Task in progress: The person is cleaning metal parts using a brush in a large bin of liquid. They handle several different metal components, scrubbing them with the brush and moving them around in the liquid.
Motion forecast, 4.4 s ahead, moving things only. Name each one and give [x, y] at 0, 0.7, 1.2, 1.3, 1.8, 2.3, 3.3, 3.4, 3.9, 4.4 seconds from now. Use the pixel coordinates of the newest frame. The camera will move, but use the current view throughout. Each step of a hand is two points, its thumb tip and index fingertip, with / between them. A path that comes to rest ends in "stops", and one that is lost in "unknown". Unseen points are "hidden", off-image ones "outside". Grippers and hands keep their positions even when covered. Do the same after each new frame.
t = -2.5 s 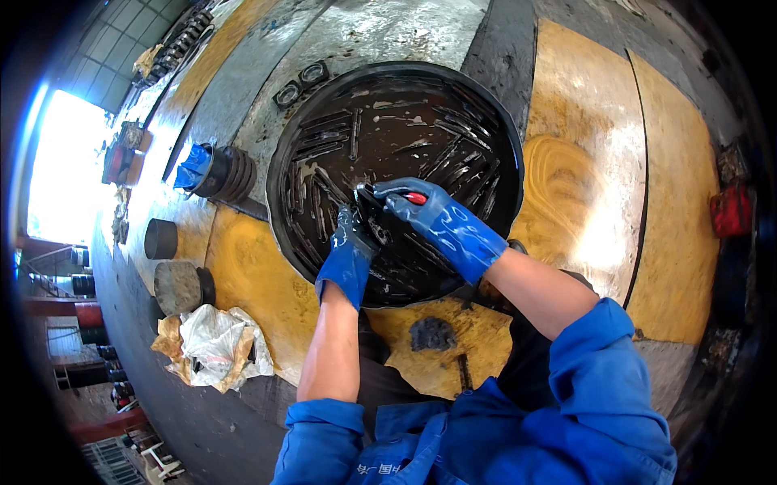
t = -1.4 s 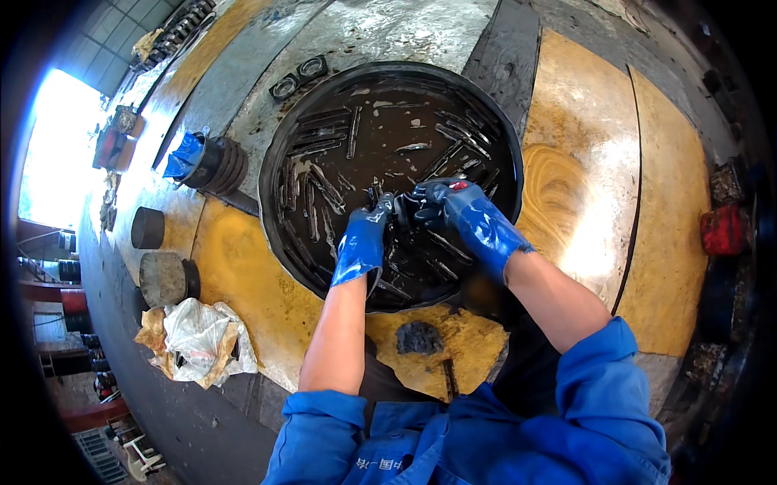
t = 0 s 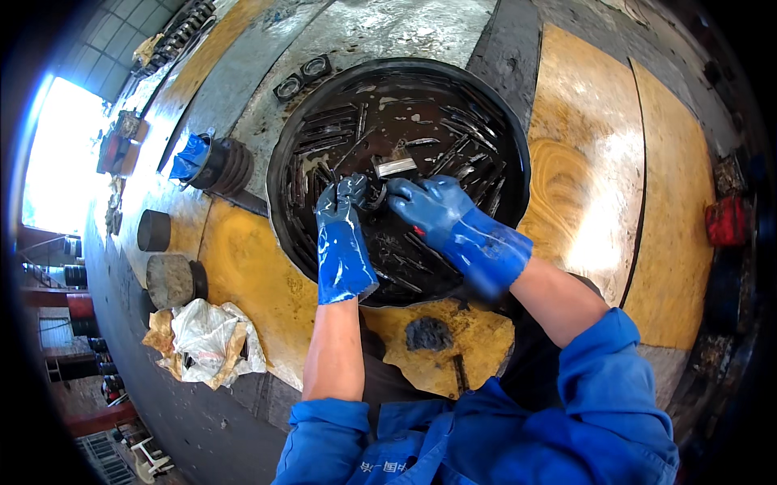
red-tipped brush: [402, 184] [434, 177] [443, 177] [438, 182] [392, 191] [388, 194] [407, 176] [409, 183] [375, 178] [383, 214]
square metal flange with round hole: [369, 192] [382, 176] [426, 196] [424, 198] [361, 196] [361, 198] [367, 201] [367, 200] [358, 203] [357, 195]
left hand: [345, 186]/[357, 179] [343, 197]/[362, 183] [397, 205]/[417, 200] [413, 221]/[425, 225] [390, 204]/[413, 207] [384, 201]/[414, 207] [388, 217]/[413, 222] [385, 216]/[409, 221] [379, 214]/[403, 217] [380, 215]/[404, 217]
right hand: [416, 214]/[398, 202] [453, 148]/[437, 159] [456, 154]/[447, 162] [445, 161]/[443, 169] [415, 215]/[392, 208] [404, 217]/[389, 203] [412, 181]/[403, 175] [416, 187]/[408, 183] [386, 197]/[369, 182] [406, 234]/[384, 224]

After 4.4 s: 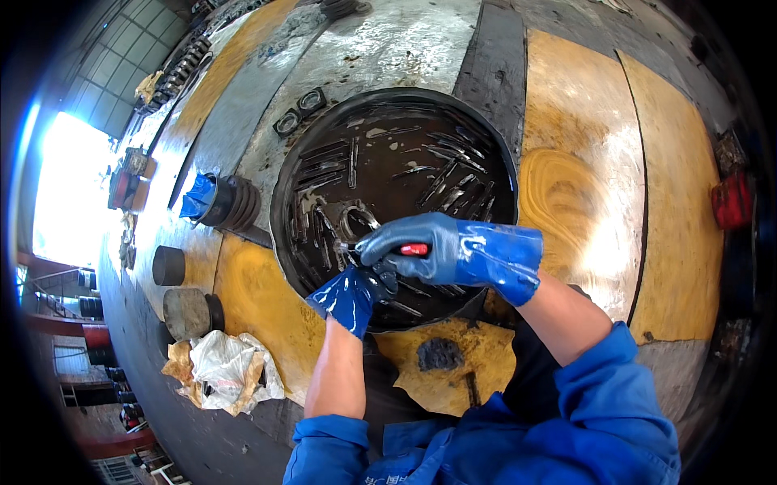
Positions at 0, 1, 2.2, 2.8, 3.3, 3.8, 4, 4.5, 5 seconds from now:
red-tipped brush: [370, 249] [400, 194] [400, 206] [405, 208] [414, 192] [402, 209] [395, 216] [416, 194] [412, 197]
square metal flange with round hole: [354, 228] [373, 230] [352, 222] [389, 214] [397, 204] [358, 231] [363, 237] [387, 231] [373, 218]
left hand: [378, 245]/[401, 245] [385, 243]/[412, 244] [378, 231]/[387, 232] [388, 229]/[394, 227] [396, 220]/[394, 221] [365, 220]/[389, 219] [368, 222]/[389, 223] [394, 220]/[411, 224] [367, 230]/[373, 228]
right hand: [394, 265]/[372, 258] [426, 172]/[414, 171] [418, 202]/[407, 195] [424, 186]/[415, 187] [439, 166]/[426, 162] [398, 206]/[393, 198] [390, 218]/[384, 210] [418, 194]/[412, 188] [419, 161]/[413, 173]

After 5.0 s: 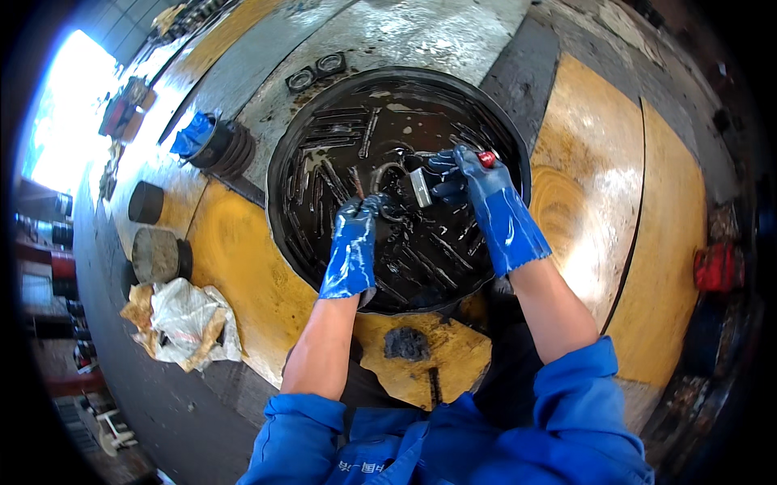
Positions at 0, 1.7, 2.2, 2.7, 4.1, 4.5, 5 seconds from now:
red-tipped brush: [437, 181] [443, 174] [438, 185] [421, 188] [442, 177] [450, 176] [462, 173]
square metal flange with round hole: [386, 192] [371, 181] [277, 122] [283, 45] stops
left hand: [377, 202]/[382, 201] [351, 191]/[355, 189] [337, 172]/[337, 154] [359, 178]/[357, 172] [416, 237]/[398, 219] [428, 239]/[409, 222] [389, 218]/[388, 189]
right hand: [456, 148]/[444, 158] [450, 196]/[442, 181] [444, 206]/[435, 192] [432, 209]/[419, 195] [446, 197]/[441, 181] [453, 194]/[450, 179] [458, 182]/[458, 168]

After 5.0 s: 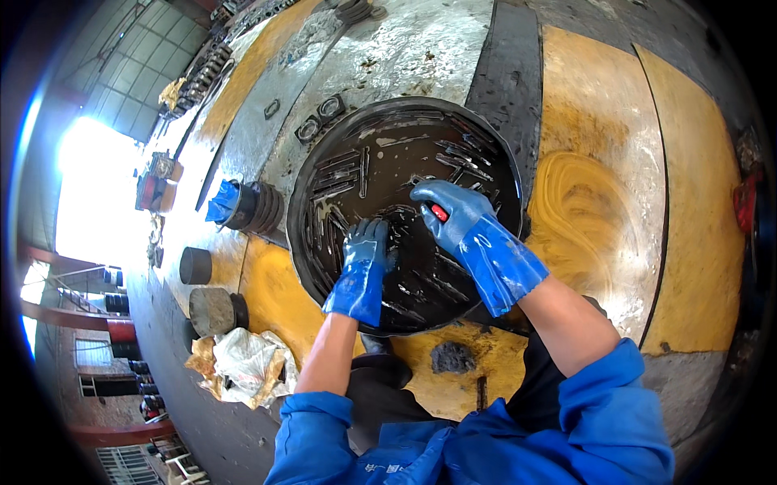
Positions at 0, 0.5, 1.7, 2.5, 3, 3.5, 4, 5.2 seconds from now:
red-tipped brush: [426, 196] [429, 187] [393, 241] [409, 227] [404, 232] [403, 219] [408, 194] [396, 255]
left hand: [393, 248]/[386, 223] [379, 231]/[375, 231] [362, 234]/[380, 236] [370, 237]/[380, 236] [370, 233]/[379, 230] [361, 233]/[374, 230] [351, 229]/[363, 227] [370, 234]/[388, 240]
right hand: [426, 206]/[421, 194] [431, 196]/[425, 186] [410, 265]/[394, 263] [423, 204]/[414, 210] [406, 229]/[402, 228] [415, 231]/[403, 222] [419, 196]/[412, 188] [407, 274]/[393, 268]

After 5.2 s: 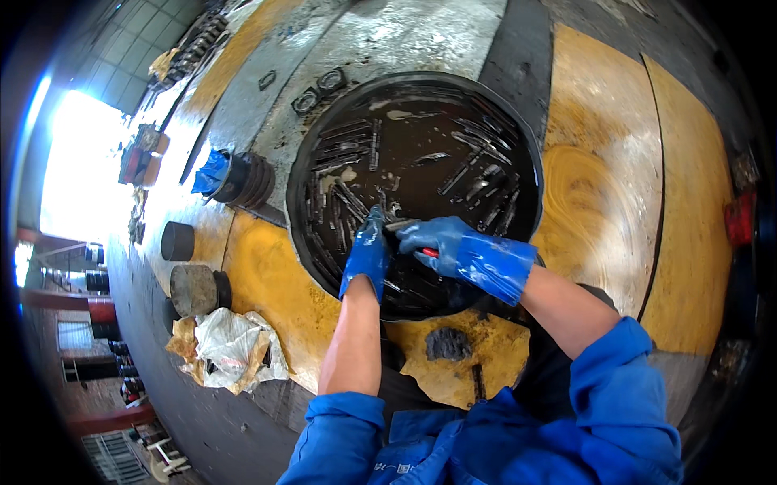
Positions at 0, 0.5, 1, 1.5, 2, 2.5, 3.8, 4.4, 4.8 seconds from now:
red-tipped brush: [407, 235] [423, 220] [411, 235] [436, 183] [435, 175] [431, 194] [432, 188] [422, 202] [426, 178]
square metal flange with round hole: [388, 221] [402, 211] [402, 214] [414, 198] [403, 198] [378, 203] [369, 185] [387, 191] [385, 209]
left hand: [375, 211]/[392, 219] [387, 205]/[408, 208] [390, 206]/[404, 204] [404, 207]/[408, 212] [405, 214]/[408, 216] [357, 207]/[365, 205] [347, 227]/[359, 222] [368, 201]/[378, 197] [359, 207]/[382, 210]
right hand: [417, 257]/[403, 250] [430, 230]/[417, 219] [427, 245]/[411, 244] [439, 183]/[433, 175] [449, 164]/[442, 162] [443, 175]/[436, 174] [446, 183]/[437, 178] [431, 211]/[422, 204] [435, 183]/[426, 174]

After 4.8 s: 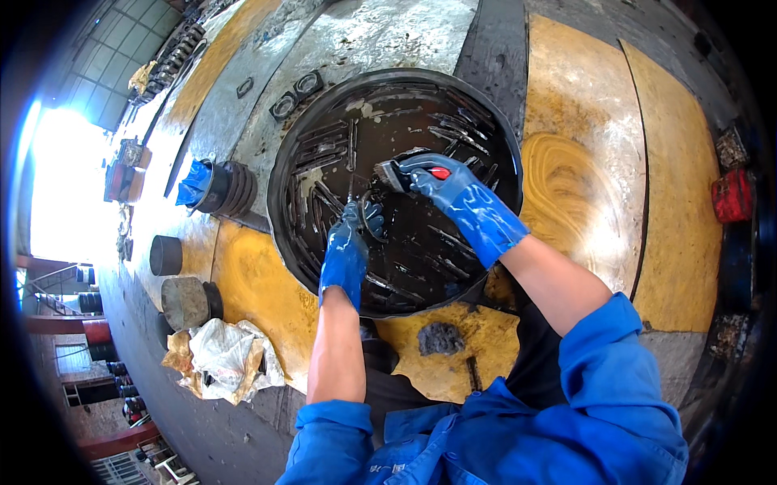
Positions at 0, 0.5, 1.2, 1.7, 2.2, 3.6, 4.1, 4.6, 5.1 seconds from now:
red-tipped brush: [404, 175] [383, 234] [423, 181] [426, 185] [417, 187] [390, 196] [385, 186] [386, 187] [380, 197]
square metal flange with round hole: [368, 209] [364, 210] [360, 193] [385, 195] [389, 201] [354, 195] [356, 193] [357, 189] [350, 189]
left hand: [342, 208]/[365, 209] [350, 215]/[370, 216] [332, 230]/[346, 225] [345, 205]/[354, 196] [374, 225]/[378, 217] [357, 212]/[356, 217] [363, 216]/[375, 208] [359, 225]/[375, 209] [354, 228]/[362, 217]
right hand: [413, 179]/[405, 171] [398, 247]/[385, 242] [442, 161]/[430, 164] [448, 162]/[435, 165] [442, 161]/[429, 161] [405, 193]/[393, 189] [403, 204]/[387, 193] [417, 164]/[401, 163] [409, 174]/[394, 174]

